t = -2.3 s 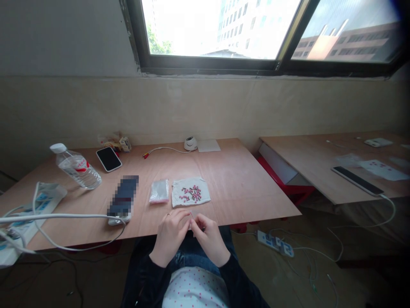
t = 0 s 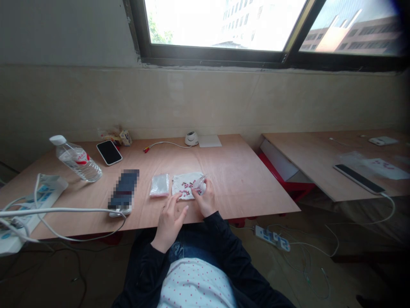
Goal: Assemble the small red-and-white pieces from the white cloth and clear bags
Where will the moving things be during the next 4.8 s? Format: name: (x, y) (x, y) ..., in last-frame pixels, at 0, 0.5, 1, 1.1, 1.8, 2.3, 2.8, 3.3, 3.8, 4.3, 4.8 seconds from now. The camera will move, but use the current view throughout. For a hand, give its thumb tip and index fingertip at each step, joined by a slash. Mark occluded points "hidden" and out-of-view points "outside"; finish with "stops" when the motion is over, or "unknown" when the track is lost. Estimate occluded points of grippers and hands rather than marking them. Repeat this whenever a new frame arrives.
small clear zip bag: hidden (184, 190) (181, 184) (174, 182) (169, 185) (167, 187) (166, 190) (165, 194) (170, 201) (178, 196) (185, 192)
small red-and-white piece: hidden hidden hidden hidden hidden (202, 207) (196, 203) (187, 189) hidden hidden hidden
left hand: (186, 208)/(184, 196) (177, 190)/(178, 188) (180, 176)/(181, 174) (178, 176)/(179, 174) (174, 179)/(174, 177) (169, 181)/(170, 180) (162, 187)/(164, 185) (163, 192)/(163, 191) (167, 195)/(168, 194) (174, 199)/(175, 197) (180, 204)/(180, 207)

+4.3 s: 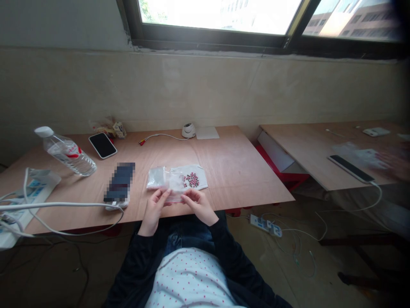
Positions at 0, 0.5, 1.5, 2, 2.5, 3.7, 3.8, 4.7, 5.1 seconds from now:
small clear zip bag: (175, 189) (181, 185) (181, 190) (181, 188) (181, 187) (181, 186) (177, 182) (156, 176) (156, 176)
left hand: (170, 192)/(172, 190) (177, 197)/(176, 199) (177, 200)/(177, 201) (179, 200)/(179, 200) (182, 201)/(183, 201) (176, 200)/(175, 200) (170, 194)/(169, 193) (178, 217)/(179, 219) (185, 228)/(186, 232)
right hand: (182, 197)/(182, 199) (193, 191)/(192, 192) (191, 198)/(190, 199) (190, 199)/(189, 199) (188, 199)/(186, 201) (182, 198)/(181, 199) (180, 191)/(178, 191) (179, 222)/(179, 220) (187, 232)/(188, 231)

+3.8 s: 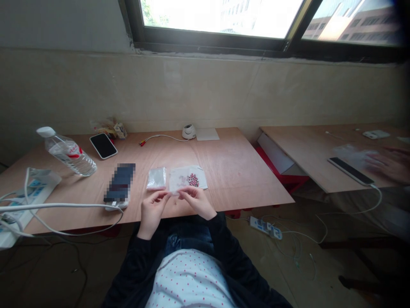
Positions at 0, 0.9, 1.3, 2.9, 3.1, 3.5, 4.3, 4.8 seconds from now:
small clear zip bag: (177, 183) (156, 177) stops
left hand: (170, 195)/(169, 193) (177, 218)/(179, 219) (185, 229)/(186, 233) (185, 215)/(183, 210) (185, 214)/(183, 206) (185, 213)/(183, 207) (185, 219)/(189, 221) (178, 201)/(181, 202)
right hand: (180, 192)/(178, 192) (178, 223)/(178, 221) (187, 233)/(188, 232) (183, 222)/(184, 223) (183, 222)/(185, 224) (183, 221)/(185, 223) (186, 226)/(192, 234) (192, 203)/(196, 214)

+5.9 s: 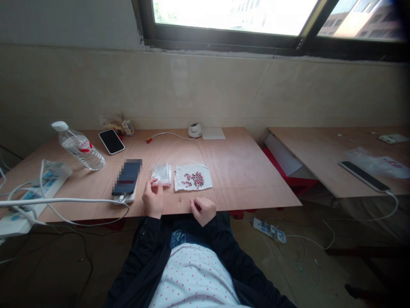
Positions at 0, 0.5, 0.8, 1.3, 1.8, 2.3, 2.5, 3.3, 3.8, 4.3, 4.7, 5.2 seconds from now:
small clear zip bag: (161, 175) (161, 175) (162, 175) (170, 177) (186, 194) (192, 194) (192, 195) (193, 196) (189, 200) (190, 198) (195, 200) (195, 204)
left hand: (161, 183)/(159, 181) (158, 180)/(151, 174) (156, 181)/(150, 175) (176, 186)/(176, 182) (186, 191)/(185, 186) (192, 198)/(192, 190) (190, 198)/(193, 190) (192, 201)/(192, 203) (186, 197)/(185, 198) (191, 200)/(192, 200) (196, 212)/(198, 190) (201, 217)/(198, 193)
right hand: (193, 201)/(195, 211) (193, 201)/(196, 211) (193, 201)/(195, 211) (188, 202)/(189, 197) (192, 196)/(189, 195) (196, 195)/(191, 190) (195, 196)/(191, 190) (195, 198)/(194, 202) (196, 198)/(196, 203) (196, 198)/(193, 195) stops

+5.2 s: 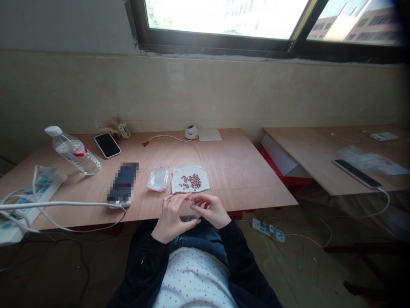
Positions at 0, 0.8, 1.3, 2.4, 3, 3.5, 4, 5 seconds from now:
small clear zip bag: (192, 207) (178, 187) (182, 185) (177, 186) stops
left hand: (197, 220)/(194, 195) (185, 194)/(171, 180) (188, 192)/(181, 177) (182, 194)/(174, 180) stops
right hand: (192, 206)/(189, 201) (195, 190)/(196, 191) (196, 180)/(196, 180) (182, 175)/(182, 175) (183, 173)/(185, 173) (185, 180)/(187, 182) (180, 177)/(181, 177) (194, 175)/(195, 175)

